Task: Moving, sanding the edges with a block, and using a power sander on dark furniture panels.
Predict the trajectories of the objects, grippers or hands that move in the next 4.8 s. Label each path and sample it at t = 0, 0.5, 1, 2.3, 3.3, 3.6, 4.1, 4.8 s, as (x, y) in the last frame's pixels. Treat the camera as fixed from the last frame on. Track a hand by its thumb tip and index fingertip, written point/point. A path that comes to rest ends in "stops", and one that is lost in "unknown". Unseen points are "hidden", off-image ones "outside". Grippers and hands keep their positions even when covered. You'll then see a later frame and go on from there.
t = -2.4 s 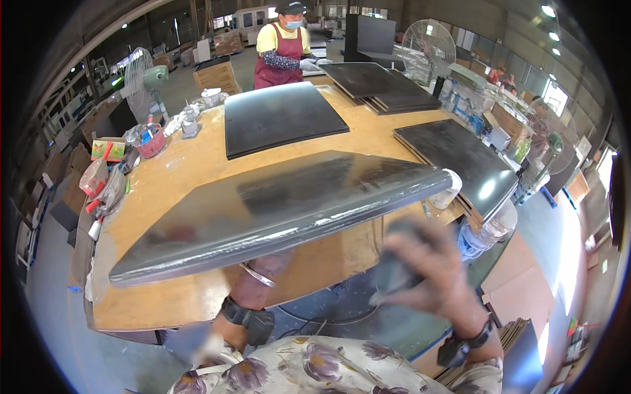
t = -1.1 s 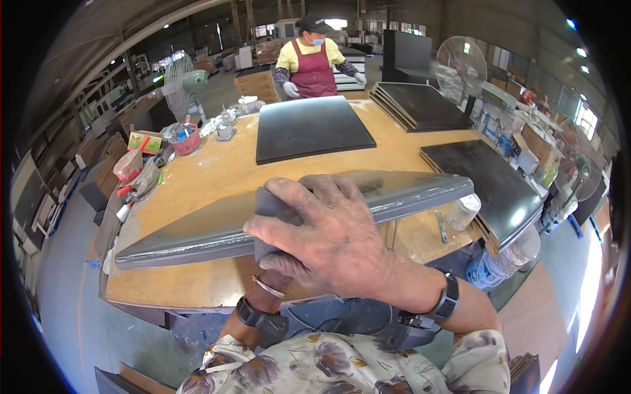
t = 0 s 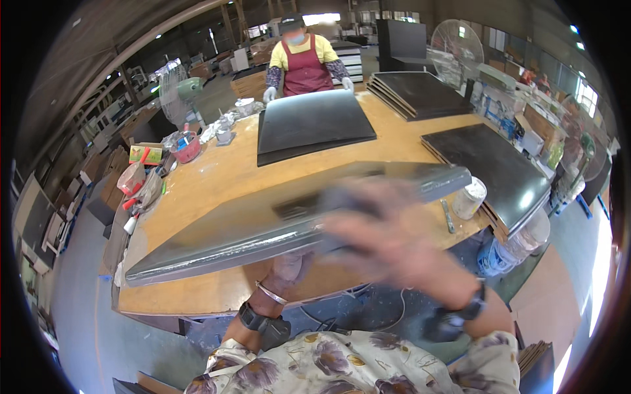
dark glossy furniture panel: (291, 215) (321, 200) (283, 216) (269, 231) (309, 206) (299, 213) (300, 210) (310, 233)
gray sanding block: (347, 219) (269, 239) (519, 219) (380, 241) (214, 293) (242, 290) (444, 206) (474, 278)
left hand: (318, 251)/(327, 239) (287, 247)/(297, 230) (293, 255)/(318, 245) (317, 242)/(329, 236) (375, 232)/(381, 227) (372, 243)/(377, 237) (361, 247)/(364, 244) (295, 288)/(301, 280)
right hand: (343, 259)/(333, 227) (275, 275)/(255, 250) (514, 201)/(521, 177) (385, 268)/(362, 223) (229, 308)/(195, 281) (256, 306)/(220, 275) (426, 228)/(430, 186) (470, 257)/(476, 249)

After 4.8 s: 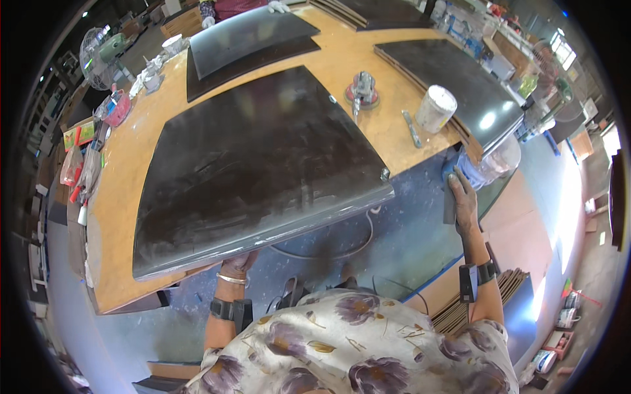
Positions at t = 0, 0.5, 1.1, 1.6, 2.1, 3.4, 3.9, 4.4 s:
dark glossy furniture panel: (251, 163) (247, 175) (254, 173) (255, 178) (260, 172) (273, 154) (272, 162) (263, 153)
gray sanding block: (451, 199) (390, 224) (372, 232) (396, 258) (379, 231) (357, 188) (456, 182) (323, 199)
left hand: (246, 232)/(252, 221) (236, 254)/(246, 248) (315, 265)/(318, 262) (263, 265)/(264, 255) (253, 223)/(268, 214) (259, 226)/(263, 205) (250, 229)/(258, 209) (248, 227)/(249, 210)
right hand: (445, 176)/(450, 166) (381, 213)/(388, 193) (370, 250)/(363, 211) (392, 243)/(391, 231) (361, 253)/(382, 199) (347, 222)/(347, 177) (438, 199)/(461, 158) (327, 230)/(307, 205)

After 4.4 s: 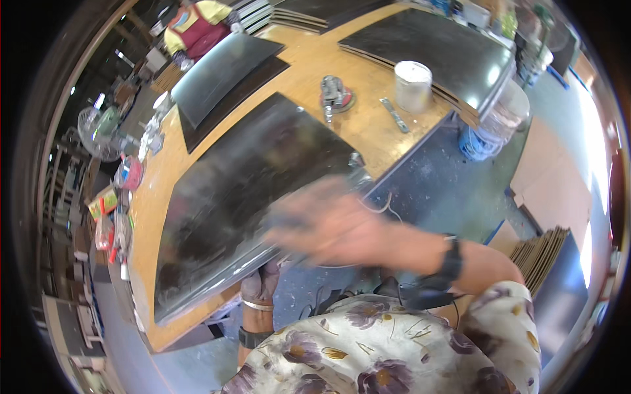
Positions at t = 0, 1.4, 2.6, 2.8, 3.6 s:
dark glossy furniture panel: (248, 189) (252, 190) (238, 189) (247, 187) (239, 200)
gray sanding block: (288, 225) (423, 157) (334, 185) (434, 133) (405, 129)
left hand: (250, 257)/(250, 242) (240, 257)/(243, 244) (235, 254)/(239, 244) (238, 245)/(241, 233) (257, 236)/(265, 224)
right hand: (303, 251)/(270, 235) (403, 181)/(403, 138) (350, 203)/(333, 173) (415, 151)/(413, 115) (403, 152)/(398, 103)

